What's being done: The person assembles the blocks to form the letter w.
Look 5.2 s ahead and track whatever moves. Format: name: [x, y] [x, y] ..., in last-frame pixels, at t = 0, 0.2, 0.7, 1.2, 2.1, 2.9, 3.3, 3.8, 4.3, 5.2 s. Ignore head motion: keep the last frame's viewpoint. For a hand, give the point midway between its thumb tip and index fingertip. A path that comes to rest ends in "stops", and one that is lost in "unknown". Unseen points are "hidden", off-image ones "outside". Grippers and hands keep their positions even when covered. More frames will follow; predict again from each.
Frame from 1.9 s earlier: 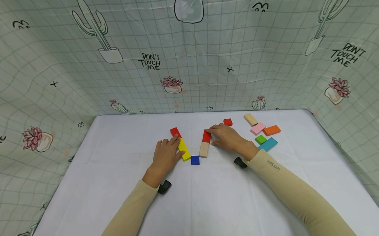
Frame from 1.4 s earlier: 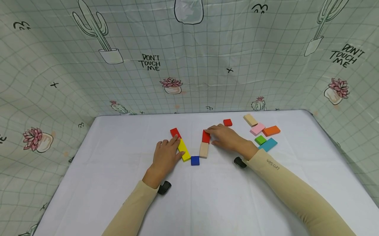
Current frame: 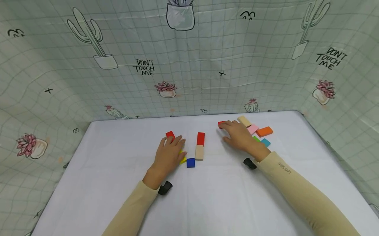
small red square block: [221, 124] [221, 124] [221, 124] [222, 125] [222, 125] [214, 129] [211, 130] [209, 131] stops
left hand: [187, 147] [193, 147] [201, 147] stops
right hand: [221, 132] [224, 131] [226, 127] [225, 125] [224, 126] [216, 129] [213, 130] [211, 131] [210, 131] [234, 127]

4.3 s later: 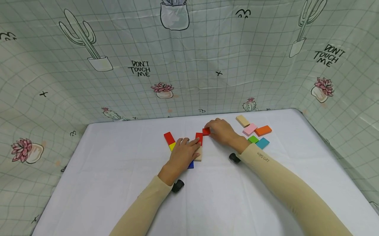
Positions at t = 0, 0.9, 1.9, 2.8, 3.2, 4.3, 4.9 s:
right hand: [209, 131] [233, 127] [246, 122] [241, 119] [240, 119] [242, 122] [239, 124]

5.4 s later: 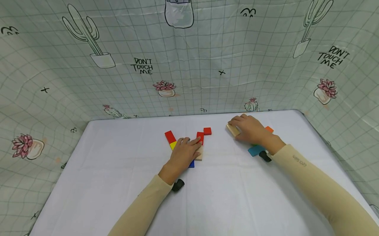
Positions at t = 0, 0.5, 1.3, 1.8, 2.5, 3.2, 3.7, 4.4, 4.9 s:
plain wooden rectangular block: [233, 130] [227, 137] [220, 140] stops
right hand: [233, 130] [227, 138] [219, 141] [218, 140] [218, 139] [217, 139] [223, 138] [246, 143] [257, 146]

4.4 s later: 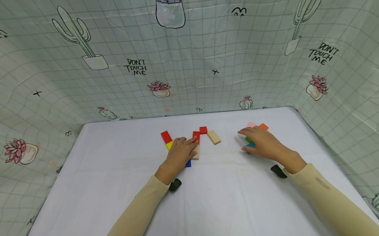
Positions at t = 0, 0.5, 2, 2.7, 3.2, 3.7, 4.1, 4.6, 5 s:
orange rectangular block: [263, 127] [263, 127] [260, 129] [262, 127] [247, 133] [232, 149] [228, 151] stops
right hand: [241, 141] [252, 144] [262, 130] [263, 128] [248, 134] [234, 148] [229, 151] stops

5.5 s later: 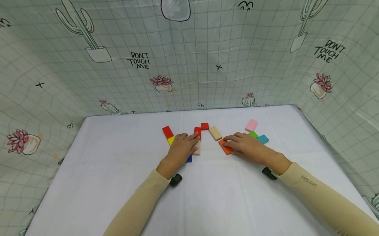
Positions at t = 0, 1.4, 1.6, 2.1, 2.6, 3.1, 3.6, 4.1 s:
left hand: [200, 143] [200, 143] [200, 143] [200, 143] [207, 142] [218, 142] [223, 141] [223, 141]
right hand: [228, 147] [225, 146] [225, 146] [226, 146] [232, 143] [248, 138] [256, 139] [258, 142]

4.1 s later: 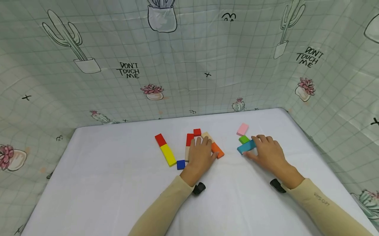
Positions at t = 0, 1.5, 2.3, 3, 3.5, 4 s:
right hand: [249, 145] [244, 145] [245, 146] [249, 146] [247, 143] [244, 139]

